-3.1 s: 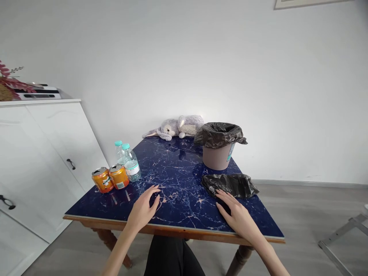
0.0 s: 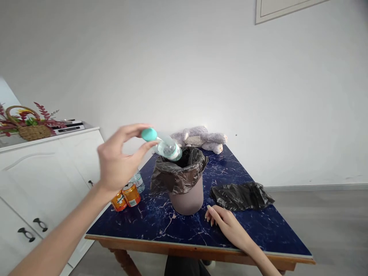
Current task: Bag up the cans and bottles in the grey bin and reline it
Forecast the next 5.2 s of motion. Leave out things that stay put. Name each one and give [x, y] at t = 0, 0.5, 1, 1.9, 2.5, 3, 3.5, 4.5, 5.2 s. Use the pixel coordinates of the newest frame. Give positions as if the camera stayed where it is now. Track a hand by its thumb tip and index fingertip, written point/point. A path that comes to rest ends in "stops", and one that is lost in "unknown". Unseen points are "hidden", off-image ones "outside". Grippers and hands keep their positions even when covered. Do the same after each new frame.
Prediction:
orange soda can: [132, 195] [132, 195] [132, 195] [132, 195] [140, 146] [188, 162] stops
orange soda can: [118, 202] [118, 202] [118, 202] [118, 202] [118, 202] [118, 202] [120, 198] [171, 161] [171, 161]
left hand: [159, 143]/[149, 127] [145, 153]/[146, 153] [135, 161]/[136, 157] [142, 160]/[140, 156] [139, 150]/[130, 138] [144, 163]/[143, 155] [126, 191]/[124, 182] [156, 156]/[152, 156] [153, 147]/[149, 143]
right hand: [208, 207]/[208, 221] [208, 207]/[209, 222] [208, 207]/[208, 221] [208, 208]/[209, 222] [208, 209]/[209, 223] [208, 209]/[209, 223] [207, 208]/[208, 222] [209, 206]/[208, 217] [199, 150]/[199, 141]

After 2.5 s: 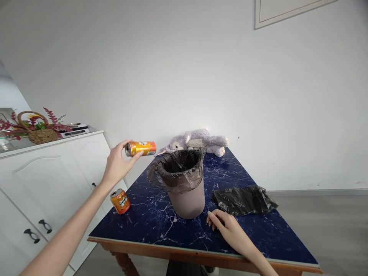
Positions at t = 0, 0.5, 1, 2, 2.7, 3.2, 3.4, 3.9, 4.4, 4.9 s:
black bin liner bag: [179, 169] [179, 169] [179, 169] [179, 172] [178, 169] [175, 154] [176, 156] [182, 181] [184, 177] [184, 177]
orange soda can: [141, 149] [189, 165] [189, 165] [189, 165] [189, 165] hidden hidden hidden hidden hidden
orange soda can: [121, 202] [121, 202] [123, 200] [171, 164] [171, 164] [171, 164] [171, 164] [171, 164] hidden hidden
left hand: [141, 153]/[133, 141] [146, 166]/[145, 158] [129, 193]/[127, 185] [157, 159]/[153, 159] [154, 150]/[151, 146] [131, 142]/[122, 139] [121, 154]/[110, 151] [127, 194]/[116, 189] [143, 205]/[140, 204] [147, 210]/[146, 209]
right hand: [209, 212]/[210, 227] [209, 213]/[210, 227] [208, 212]/[210, 226] [210, 210]/[209, 221] [200, 153]/[200, 144] [216, 125]/[213, 123] [235, 140]/[234, 139] [246, 186]/[245, 181] [227, 214]/[225, 215] [227, 218]/[225, 219]

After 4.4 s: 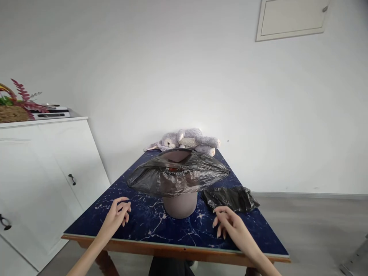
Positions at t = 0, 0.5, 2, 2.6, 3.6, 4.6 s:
left hand: [131, 201]/[128, 200] [134, 206]/[133, 206] stops
right hand: [218, 212]/[214, 213] [217, 216]/[214, 217] [214, 214]/[210, 216] [254, 188]/[248, 208] [257, 185]/[246, 203] [220, 168]/[219, 172]

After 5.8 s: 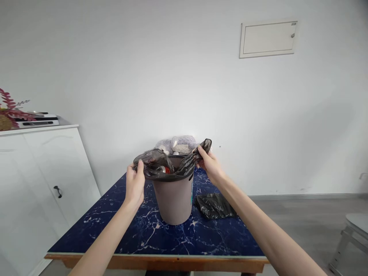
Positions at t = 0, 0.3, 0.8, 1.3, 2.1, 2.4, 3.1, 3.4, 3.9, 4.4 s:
black bin liner bag: [171, 164] [172, 160] [170, 165] [165, 170] [168, 166] [171, 169] [168, 174] [164, 166] [169, 175] [167, 173]
left hand: [141, 160]/[141, 162] [133, 153]/[130, 154] [125, 144]/[124, 150] [162, 148]/[158, 141] [142, 146]/[150, 151] [146, 151]/[143, 157] [155, 154]/[154, 166] [166, 166]/[161, 154] [153, 155]/[152, 168] [160, 171]/[173, 168]
right hand: [196, 145]/[194, 153] [205, 133]/[203, 142] [206, 127]/[201, 137] [151, 160]/[162, 168] [198, 132]/[194, 140] [194, 154]/[190, 150] [166, 144]/[166, 156] [160, 164]/[163, 170] [170, 150]/[171, 157] [148, 176]/[155, 174]

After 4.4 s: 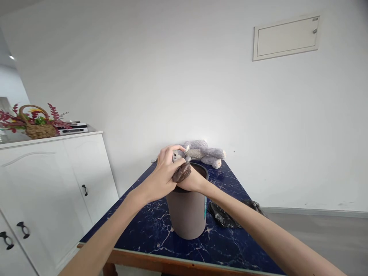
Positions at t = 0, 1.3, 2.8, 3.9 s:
left hand: [177, 171]/[190, 169] [175, 153]/[181, 159] [148, 192]/[150, 186] [153, 219]/[152, 209]
right hand: [166, 175]/[172, 175] [193, 166]/[175, 162] [225, 193]/[219, 185] [219, 224]/[217, 232]

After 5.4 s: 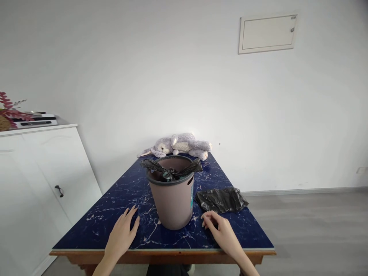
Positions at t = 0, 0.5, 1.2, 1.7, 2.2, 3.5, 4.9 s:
black bin liner bag: [171, 172] [171, 172] [168, 169] [223, 140] hidden [209, 176] [209, 176]
right hand: [204, 216]/[202, 223] [190, 209]/[186, 217] [171, 155]/[168, 156] [241, 129]/[242, 127] unknown

